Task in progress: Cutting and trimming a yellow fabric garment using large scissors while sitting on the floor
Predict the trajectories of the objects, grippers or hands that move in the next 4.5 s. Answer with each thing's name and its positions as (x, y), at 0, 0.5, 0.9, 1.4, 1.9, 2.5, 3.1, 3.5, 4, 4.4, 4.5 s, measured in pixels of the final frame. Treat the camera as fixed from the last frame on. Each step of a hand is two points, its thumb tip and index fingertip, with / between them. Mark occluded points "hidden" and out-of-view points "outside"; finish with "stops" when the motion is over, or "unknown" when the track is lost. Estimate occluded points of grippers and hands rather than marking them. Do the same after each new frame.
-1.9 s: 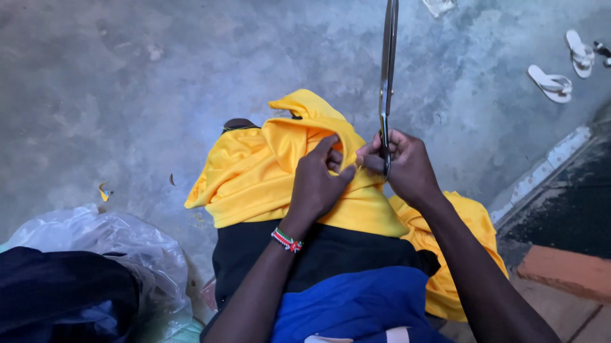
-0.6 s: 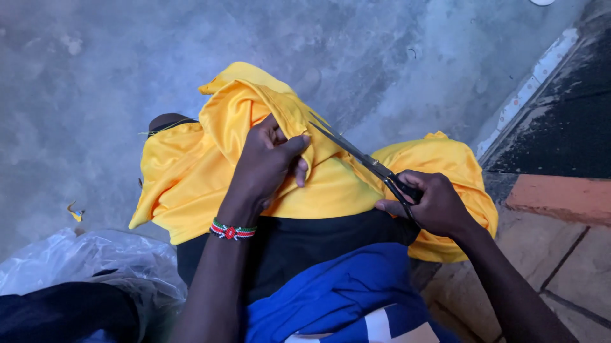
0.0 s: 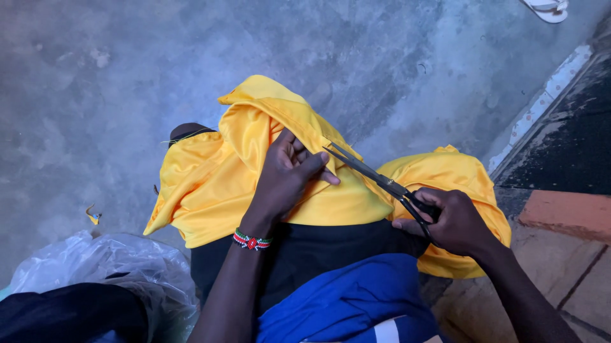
large black-handled scissors: (387, 183) (379, 178) (368, 171) (364, 169) (360, 170) (353, 163) (348, 162) (350, 163) (347, 163) (342, 166) (338, 165)
yellow garment: (263, 164) (260, 166) (259, 166) (254, 168) (251, 166) (246, 166) (243, 169) (242, 171) (239, 169) (243, 169) (244, 170)
left hand: (326, 156)/(320, 135) (325, 157)/(319, 134) (328, 162)/(326, 135) (326, 162)/(321, 137) (326, 165)/(311, 137) (321, 164)/(304, 132) (313, 166)/(291, 129) (303, 160)/(283, 134) (301, 166)/(285, 142) (283, 163)/(269, 142) (290, 169)/(274, 146)
right hand: (398, 225)/(423, 222) (389, 221)/(417, 214) (376, 224)/(402, 201) (373, 220)/(408, 206) (368, 223)/(404, 202) (363, 220)/(398, 198) (362, 220)/(394, 192) (365, 221)/(395, 196) (363, 223)/(394, 194) (359, 224)/(390, 197) (354, 227)/(381, 192)

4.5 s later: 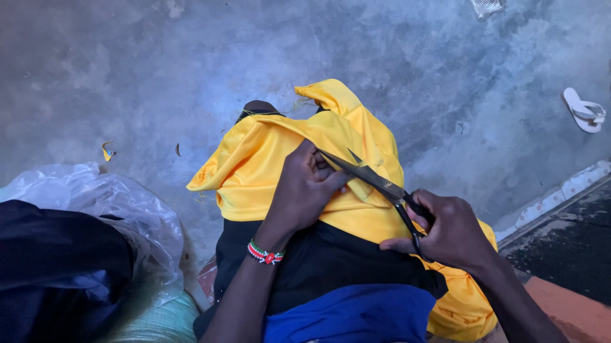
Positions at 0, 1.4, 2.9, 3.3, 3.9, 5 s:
large black-handled scissors: (385, 186) (376, 179) (365, 178) (368, 175) (364, 167) (358, 139)
yellow garment: (307, 162) (311, 162) (309, 161) (308, 163) (309, 162) (290, 161)
left hand: (352, 174)/(342, 149) (338, 175)/(333, 144) (320, 171)/(316, 143) (326, 171)/(319, 146) (327, 175)/(318, 141) (283, 160)/(246, 132)
right hand: (384, 248)/(419, 222) (376, 241)/(416, 222) (368, 244)/(409, 222) (370, 241)/(407, 222) (373, 219)/(408, 213) (367, 196)/(386, 189)

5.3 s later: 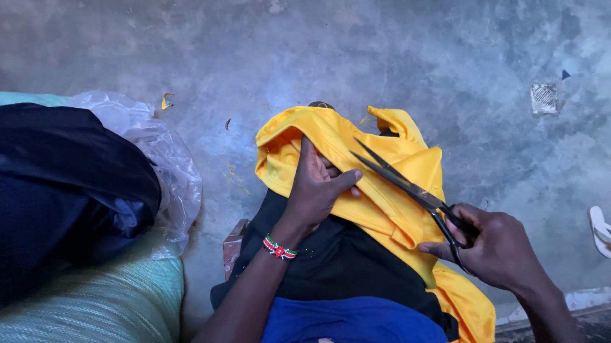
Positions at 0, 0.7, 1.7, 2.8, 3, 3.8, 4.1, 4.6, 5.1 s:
large black-handled scissors: (420, 194) (421, 212) (406, 208) (396, 201) (402, 199) (399, 199) stops
yellow garment: (368, 176) (383, 181) (384, 182) (384, 181) (384, 179) (383, 179) (385, 179) (383, 176) (383, 174)
left hand: (356, 177)/(332, 128) (368, 190)/(355, 136) (372, 197)/(360, 148) (376, 202)/(364, 162) (366, 191)/(362, 162) (365, 192)/(361, 171) (365, 193)/(362, 172) (350, 182)/(348, 158) (356, 185)/(354, 159)
right hand: (423, 252)/(462, 246) (426, 269)/(463, 262) (407, 270)/(452, 262) (393, 261)/(442, 248) (398, 258)/(445, 249) (400, 269)/(446, 246) (397, 261)/(445, 244) (389, 263)/(432, 242) (393, 274)/(435, 243)

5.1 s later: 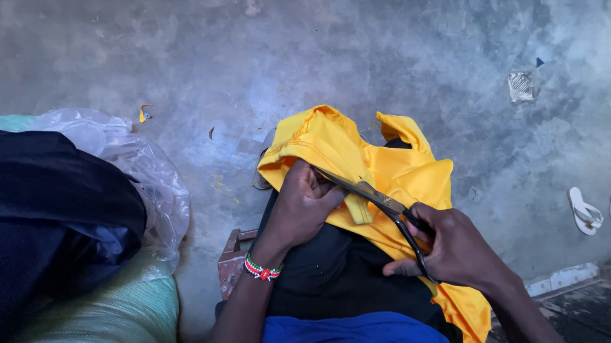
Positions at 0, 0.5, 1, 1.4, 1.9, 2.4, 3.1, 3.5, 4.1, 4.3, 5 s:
large black-handled scissors: (384, 201) (388, 195) (379, 194) (383, 193) (386, 202) (384, 202) (385, 198) (384, 200) (379, 194) (378, 193) (375, 189)
left hand: (344, 193)/(340, 166) (349, 185)/(344, 163) (341, 188)/(335, 159) (347, 187)/(337, 160) (336, 183)/(327, 147) (324, 169)/(320, 143) (326, 170)/(329, 147) (325, 167)/(323, 144) (336, 179)/(336, 151) (336, 180)/(336, 155) (343, 187)/(345, 164)
right hand: (387, 278)/(427, 244) (389, 256)/(433, 242) (381, 261)/(419, 232) (384, 248)/(420, 232) (383, 261)/(422, 250) (383, 260)/(422, 251) (385, 257)/(421, 247) (383, 258)/(418, 248) (375, 254)/(412, 239) (373, 257)/(414, 237) (371, 257)/(416, 238)

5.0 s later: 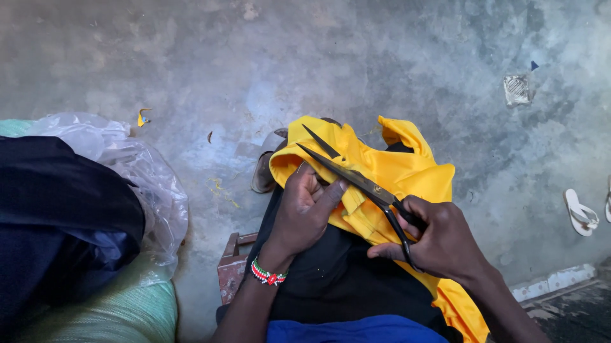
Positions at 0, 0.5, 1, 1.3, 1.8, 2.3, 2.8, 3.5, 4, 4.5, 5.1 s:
large black-handled scissors: (374, 191) (382, 171) (387, 165) (392, 163) (394, 157) (401, 154) (417, 155) (415, 150) (419, 142) (424, 141) (424, 134)
yellow garment: (374, 183) (371, 183) (357, 187) stops
left hand: (343, 188)/(344, 166) (323, 175)/(320, 166) (258, 150)/(244, 129) (252, 162)/(251, 167) (298, 111)/(299, 113) (79, 93)/(80, 97) outside (144, 115)/(147, 111) (330, 126)/(332, 106) (323, 106)/(321, 117) (169, 59)/(170, 66)
right hand: (371, 258)/(416, 239) (374, 231)/(407, 224) (379, 205)/(398, 212) (380, 204)/(398, 212) (379, 200)/(398, 211) (382, 196)/(400, 209) (397, 190)/(404, 201) (396, 187)/(402, 198) (399, 182)/(403, 190) (405, 179)/(406, 188) (407, 174)/(404, 181)

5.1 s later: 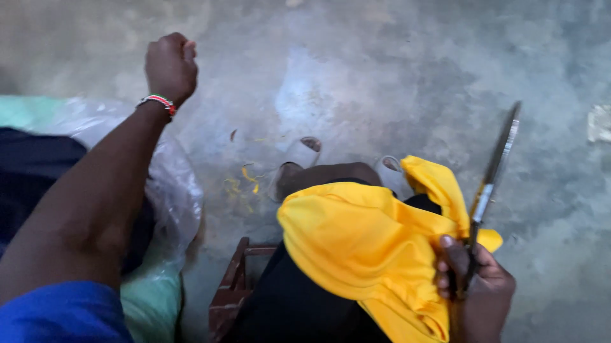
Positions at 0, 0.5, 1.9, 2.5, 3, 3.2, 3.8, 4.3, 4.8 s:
large black-handled scissors: (484, 198) (476, 218) (578, 309) (574, 297) (397, 247) (394, 246) (401, 252) (372, 251) (401, 272)
yellow garment: (387, 250) (387, 250) (459, 327) (441, 319) (389, 274) (389, 274) (387, 281) (381, 281) (379, 298)
left hand: (190, 52)/(192, 60) (171, 198)/(165, 179) (452, 169)/(447, 171) (307, 246)/(320, 231) (297, 261)/(299, 214) (296, 278)/(295, 215) (289, 276)/(300, 224) (305, 293)/(305, 273) (300, 293)/(303, 282)
right hand: (451, 243)/(446, 248) (447, 249)/(445, 259) (506, 342)/outside outside (384, 305)/(400, 297) (387, 298)/(399, 290) (389, 303)/(406, 307) (419, 318)/(420, 296) (446, 329)/(468, 327)

